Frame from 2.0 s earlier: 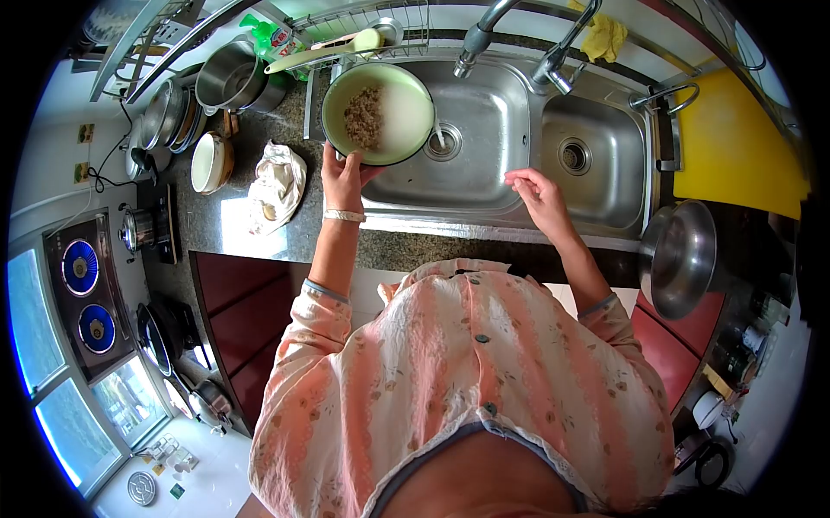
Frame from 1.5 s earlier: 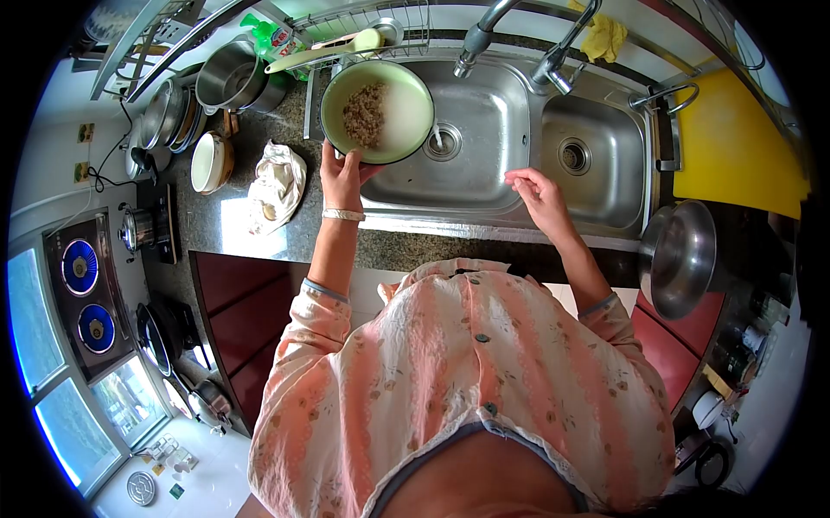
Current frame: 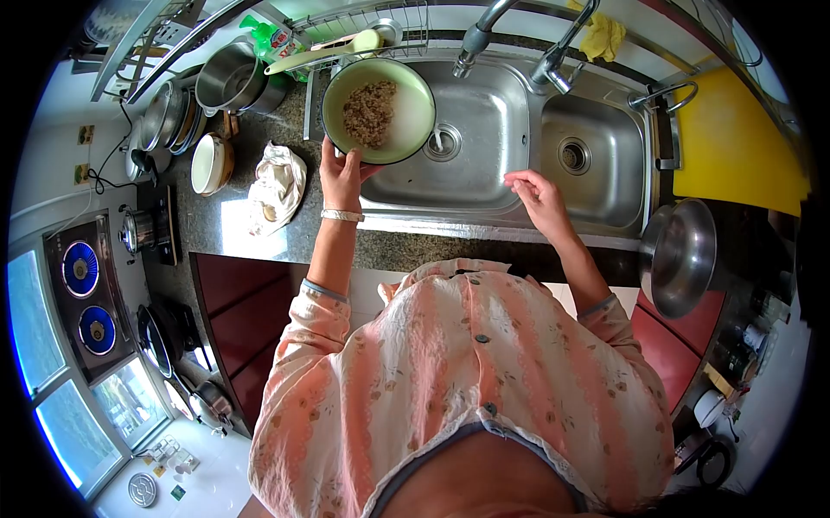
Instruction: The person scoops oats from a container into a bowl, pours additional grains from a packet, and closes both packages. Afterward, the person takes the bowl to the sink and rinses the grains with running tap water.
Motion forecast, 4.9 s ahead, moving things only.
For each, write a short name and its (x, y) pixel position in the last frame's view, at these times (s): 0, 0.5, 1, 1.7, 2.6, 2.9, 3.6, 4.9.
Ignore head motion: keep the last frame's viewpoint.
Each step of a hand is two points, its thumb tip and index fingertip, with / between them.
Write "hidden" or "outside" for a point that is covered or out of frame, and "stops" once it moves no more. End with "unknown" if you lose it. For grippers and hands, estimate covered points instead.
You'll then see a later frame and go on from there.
right hand: (515, 181)/(508, 178) (511, 182)/(505, 178) (452, 169)/(470, 121) (430, 164)/(444, 110) stops

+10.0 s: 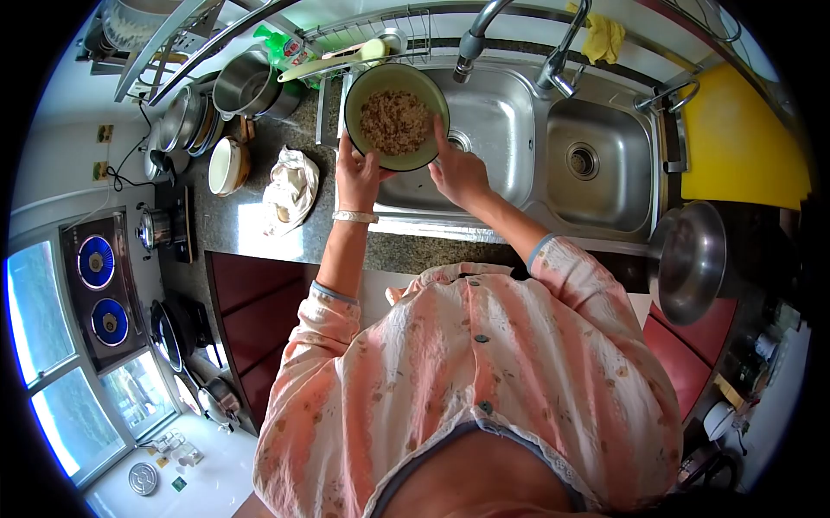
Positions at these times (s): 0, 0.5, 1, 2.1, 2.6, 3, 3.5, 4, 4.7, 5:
green bowl of grains: (397, 117) (398, 114) (398, 114) (404, 125) (438, 113) (434, 114) (454, 106) (441, 119) (446, 115) (449, 114)
left hand: (377, 149)/(361, 128) (376, 150)/(352, 120) (377, 149)/(352, 117) (383, 161)/(377, 140) (416, 145)/(412, 126) (411, 145)/(406, 125) (433, 136)/(427, 117) (418, 149)/(414, 129) (422, 145)/(417, 125) (425, 144)/(420, 123)
right hand: (434, 168)/(444, 117) (432, 165)/(440, 115) (428, 165)/(440, 114) (560, 93)/(584, 78) (585, 67)/(587, 64) (597, 77)/(593, 76) (590, 89)/(596, 87) (586, 94)/(595, 85) stops

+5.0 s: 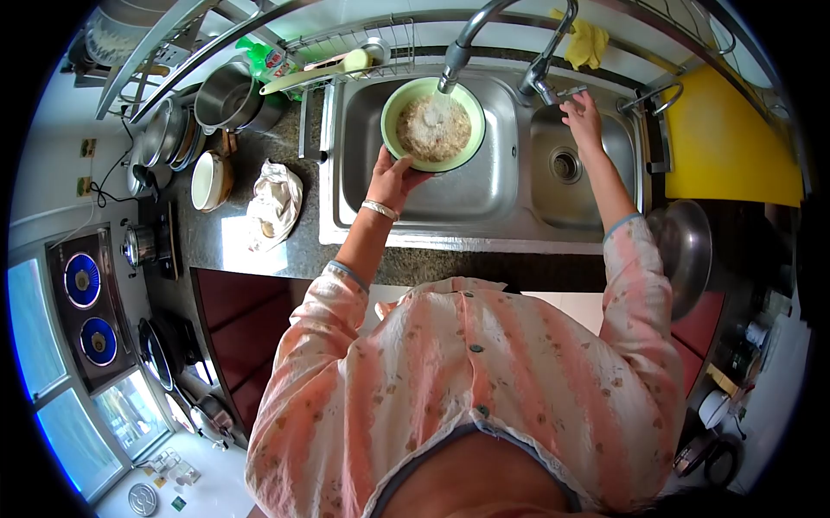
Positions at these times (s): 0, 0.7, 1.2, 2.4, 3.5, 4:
green bowl of grains: (433, 124) (430, 135) (426, 138) (424, 145) (432, 128) (435, 128)
left hand: (410, 156)/(404, 134) (409, 167)/(402, 144) (405, 170)/(399, 147) (400, 181)/(394, 159) (408, 163)/(401, 139) (411, 164)/(403, 139)
right hand: (565, 102)/(582, 91) (562, 98)/(574, 88) (557, 96)/(571, 76) (569, 68)/(583, 59) (566, 97)/(579, 90) (559, 97)/(575, 84)

